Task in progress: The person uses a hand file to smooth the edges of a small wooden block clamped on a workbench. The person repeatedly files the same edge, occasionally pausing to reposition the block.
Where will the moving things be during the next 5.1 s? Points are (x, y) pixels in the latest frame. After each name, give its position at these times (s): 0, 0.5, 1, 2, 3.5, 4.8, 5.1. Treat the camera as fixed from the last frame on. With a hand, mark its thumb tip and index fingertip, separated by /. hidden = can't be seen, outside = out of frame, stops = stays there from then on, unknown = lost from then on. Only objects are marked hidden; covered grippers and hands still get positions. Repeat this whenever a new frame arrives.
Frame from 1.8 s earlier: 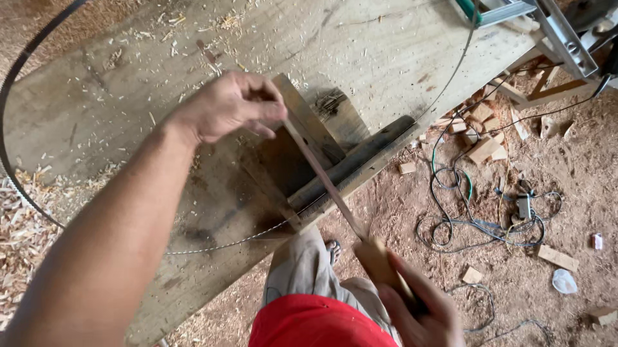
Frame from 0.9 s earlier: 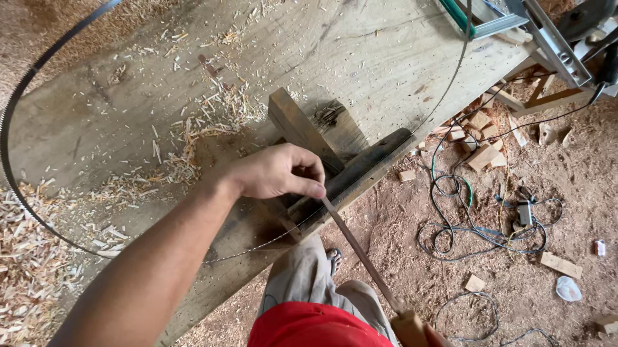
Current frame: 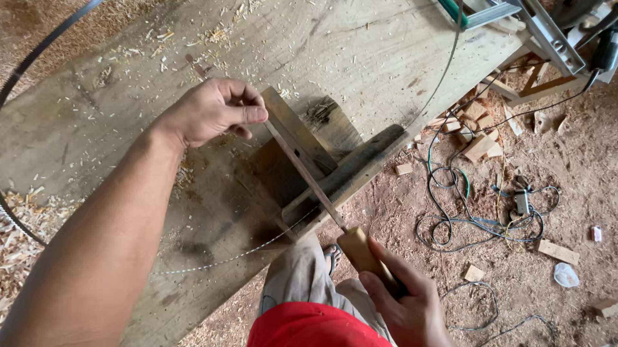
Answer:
metal file with wooden handle: (329, 207) (350, 236) (380, 270) (349, 211) (391, 270) (390, 261) (345, 188)
left hand: (265, 111)/(266, 115) (287, 149)/(289, 151) (320, 188)/(314, 186) (275, 113)/(276, 117) (330, 186)/(324, 184) (329, 175)/(326, 173) (277, 92)/(277, 96)
right hand: (373, 284)/(382, 250) (383, 302)/(392, 270) (386, 292)/(394, 261) (389, 272)/(397, 238) (405, 299)/(413, 266) (407, 299)/(416, 268) (387, 265)/(396, 232)

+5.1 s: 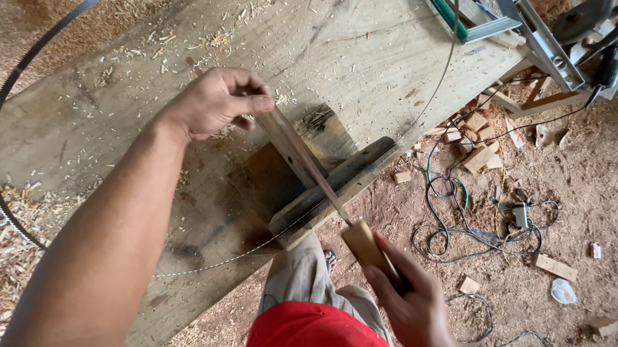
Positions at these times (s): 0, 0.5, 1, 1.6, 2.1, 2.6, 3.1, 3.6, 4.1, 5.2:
metal file with wooden handle: (333, 199) (345, 228) (385, 272) (390, 270) (365, 220) (338, 200) (365, 238) (393, 264) (383, 238) (346, 192)
left hand: (268, 102)/(268, 105) (287, 134)/(286, 139) (326, 184)/(322, 182) (323, 182)/(319, 182) (296, 121)/(294, 125) (274, 108)/(276, 109) (308, 149)/(307, 150) (333, 176)/(327, 177) (320, 146)/(318, 147) (285, 104)/(284, 108)
right hand: (374, 277)/(384, 243) (377, 293)/(389, 260) (398, 309)/(408, 275) (415, 312)/(424, 279) (402, 295)/(409, 258) (379, 271)/(387, 242) (395, 288)/(403, 255) (414, 303)/(422, 270) (419, 304)/(427, 269) (389, 267)/(394, 236)

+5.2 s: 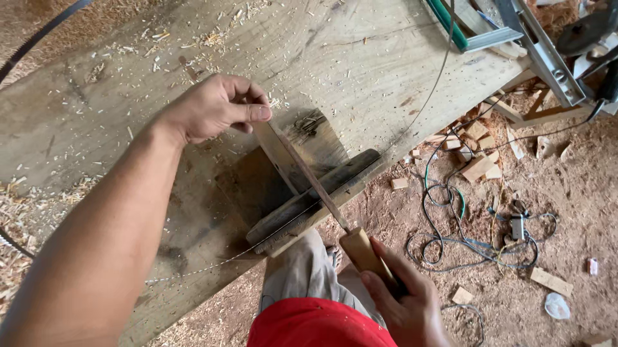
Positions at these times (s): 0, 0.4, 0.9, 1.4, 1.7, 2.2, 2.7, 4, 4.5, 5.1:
metal file with wooden handle: (330, 205) (375, 272) (368, 241) (341, 203) (377, 272) (364, 223) (338, 200) (335, 193) (356, 219) (371, 243)
left hand: (270, 113)/(270, 117) (318, 184)/(314, 183) (305, 145)/(304, 149) (282, 109)/(285, 111) (321, 181)/(317, 179) (296, 131)/(293, 136) (271, 108)/(271, 112) (277, 100)/(277, 104) (303, 129)/(302, 133) (317, 154)/(315, 156)
right hand: (372, 283)/(379, 251) (400, 320)/(408, 287) (405, 317)/(415, 284) (375, 284)/(388, 255) (397, 311)/(407, 279) (411, 309)/(421, 276) (381, 277)/(392, 245) (376, 274)/(384, 242) (388, 281)/(398, 253) (396, 297)/(411, 267)

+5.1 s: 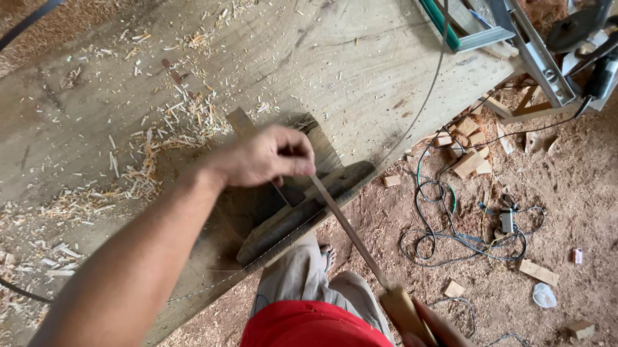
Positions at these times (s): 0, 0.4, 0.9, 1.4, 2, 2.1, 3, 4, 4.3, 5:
metal file with wooden handle: (368, 258) (372, 242) (332, 193) (349, 224) (374, 252) (347, 214) (360, 211) (376, 248) (361, 200) (378, 214)
left hand: (311, 171)/(308, 172) (311, 151)/(307, 155) (266, 93)/(265, 100) (294, 132)/(294, 138) (321, 163)/(316, 167) (294, 124)/(291, 129) (296, 109)/(295, 113) (326, 161)/(320, 164) (293, 97)/(292, 101) (317, 113)/(313, 118)
right hand: (394, 309)/(408, 278) (415, 321)/(425, 287) (376, 275)/(384, 242) (384, 292)/(394, 261) (400, 311)/(411, 275) (387, 290)/(397, 257) (398, 294)/(408, 260) (402, 302)/(413, 269) (403, 281)/(411, 249) (419, 289)/(429, 256)

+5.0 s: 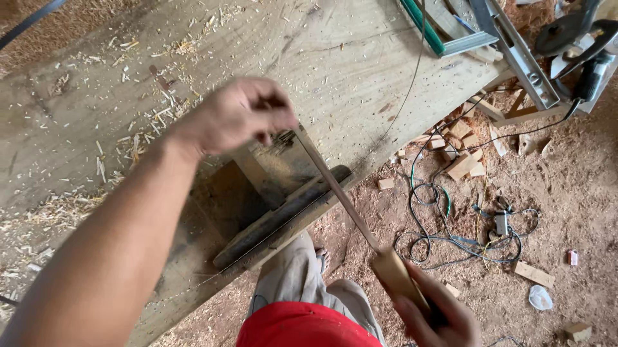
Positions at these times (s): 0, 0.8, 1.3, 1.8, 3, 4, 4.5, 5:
metal file with wooden handle: (356, 219) (379, 255) (350, 208) (343, 215) (386, 259) (358, 219) (385, 258) (379, 225)
left hand: (292, 120)/(289, 125) (319, 171)/(315, 173) (282, 110)/(279, 114) (284, 122)/(283, 126) (332, 172)/(323, 171) (304, 130)/(300, 134) (335, 175)/(327, 170) (320, 134)/(312, 138)
right hand: (399, 292)/(410, 259) (409, 318)/(424, 285) (392, 284)/(401, 252) (380, 293)/(392, 262) (418, 317)/(426, 285) (391, 279)/(399, 249) (409, 302)/(419, 269) (420, 295)/(426, 264)

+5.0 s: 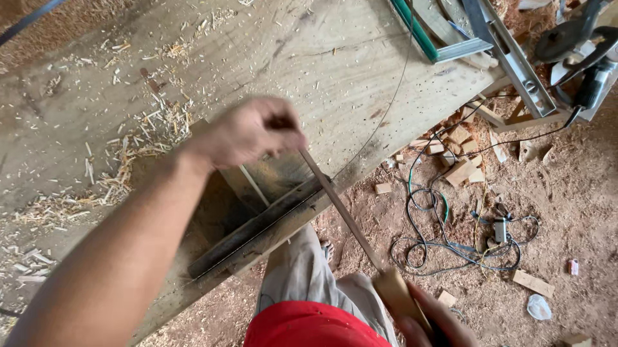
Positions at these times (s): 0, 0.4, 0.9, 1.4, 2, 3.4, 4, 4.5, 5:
metal file with wooden handle: (359, 237) (321, 193) (362, 258) (376, 251) (353, 217) (374, 235) (348, 197) (336, 199) (460, 128)
left hand: (298, 145)/(291, 148) (266, 101)/(263, 107) (309, 173)/(301, 172) (314, 163)/(308, 165) (288, 122)/(284, 125) (311, 144)/(307, 145) (279, 100)/(276, 102) (277, 108)/(274, 111) (178, 63)/(178, 62)
right hand: (402, 309)/(409, 276) (363, 274)/(370, 245) (391, 317)/(403, 284) (405, 318)/(418, 282) (397, 294)/(405, 263) (413, 309)/(422, 276) (393, 281)/(404, 247) (373, 269)/(383, 241) (437, 180)/(450, 173)

